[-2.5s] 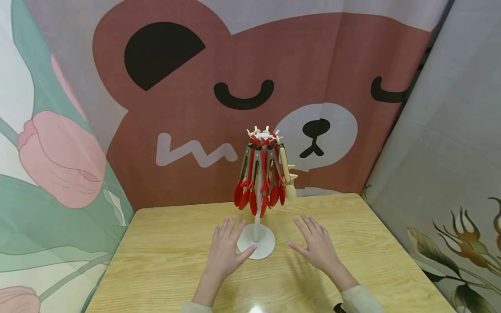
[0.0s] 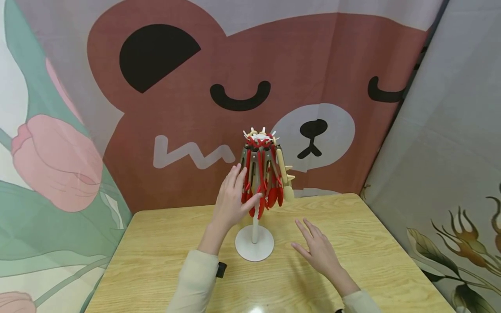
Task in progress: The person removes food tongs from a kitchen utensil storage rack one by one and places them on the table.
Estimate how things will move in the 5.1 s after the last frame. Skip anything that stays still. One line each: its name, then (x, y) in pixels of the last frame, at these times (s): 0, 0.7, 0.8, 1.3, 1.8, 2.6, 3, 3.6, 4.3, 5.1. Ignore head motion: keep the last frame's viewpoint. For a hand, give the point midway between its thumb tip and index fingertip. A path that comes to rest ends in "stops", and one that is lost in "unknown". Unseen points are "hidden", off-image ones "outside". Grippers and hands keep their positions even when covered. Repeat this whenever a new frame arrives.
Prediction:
left hand: (256, 183) (257, 170) (257, 168) (258, 157) (258, 151) stops
right hand: (296, 233) (299, 235) (299, 235) (299, 236) (300, 238) (299, 238) (296, 236) (292, 227) (286, 207) (278, 182)

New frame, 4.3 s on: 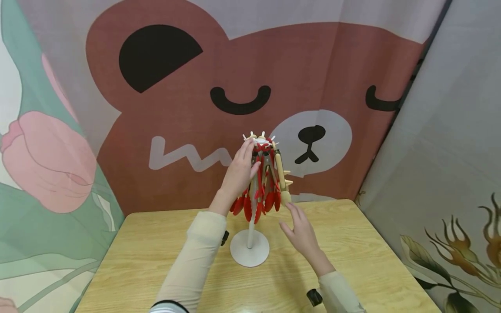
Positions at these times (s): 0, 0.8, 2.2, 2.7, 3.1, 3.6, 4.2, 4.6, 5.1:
right hand: (284, 212) (277, 187) (272, 183) (272, 185) (276, 185) (270, 189) (274, 189) stops

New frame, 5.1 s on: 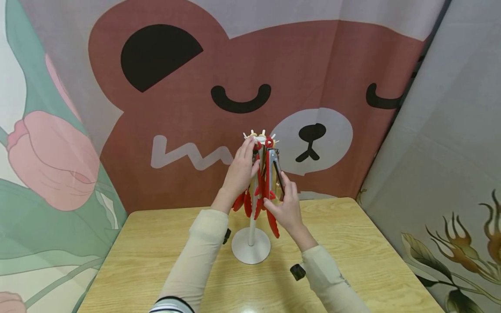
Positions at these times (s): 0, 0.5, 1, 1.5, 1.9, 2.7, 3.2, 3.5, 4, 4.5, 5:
red silicone and steel tongs: (273, 187) (275, 188) (282, 190) (283, 195) (284, 202) (289, 211) (291, 217) (291, 221) (290, 229) (288, 235) (286, 241)
right hand: (275, 185) (277, 186) (284, 187) (285, 192) (286, 198) (290, 207) (291, 212) (292, 216) (291, 222) (289, 228) (286, 234)

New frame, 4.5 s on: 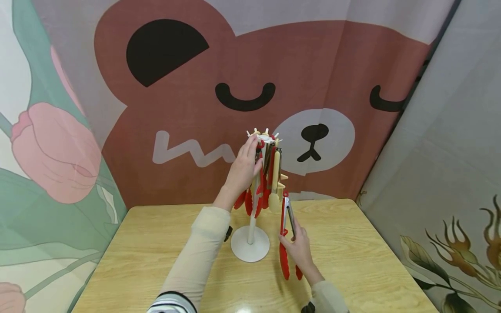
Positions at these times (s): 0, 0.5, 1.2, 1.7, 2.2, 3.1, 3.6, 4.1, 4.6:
red silicone and steel tongs: (288, 234) (286, 240) (284, 249) stops
right hand: (289, 227) (286, 233) (283, 243) (283, 246) (281, 244) (280, 245) (279, 246) (280, 243) (283, 235)

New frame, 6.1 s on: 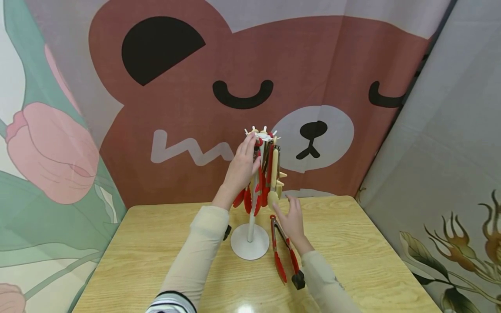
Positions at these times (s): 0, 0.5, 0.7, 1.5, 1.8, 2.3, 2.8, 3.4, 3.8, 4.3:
right hand: (282, 200) (280, 189) (281, 186) (279, 173) (278, 170) (277, 170) (278, 171) (279, 172) (282, 171) (284, 175)

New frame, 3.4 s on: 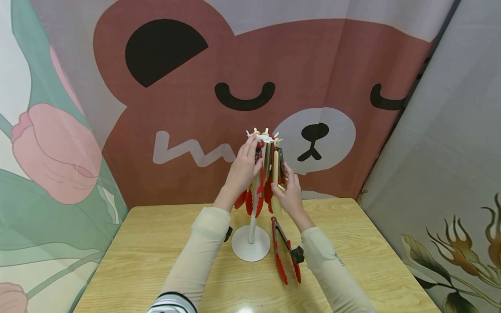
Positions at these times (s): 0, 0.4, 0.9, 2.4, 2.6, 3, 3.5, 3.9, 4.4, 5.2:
cream silicone and steel tongs: (278, 179) (281, 179) (284, 180) (285, 180) (284, 180) (286, 179) (290, 182) (291, 185) (293, 191) (295, 199)
right hand: (281, 174) (283, 173) (285, 177) (284, 176) (285, 175) (286, 175) (290, 177) (292, 180) (294, 186) (296, 195)

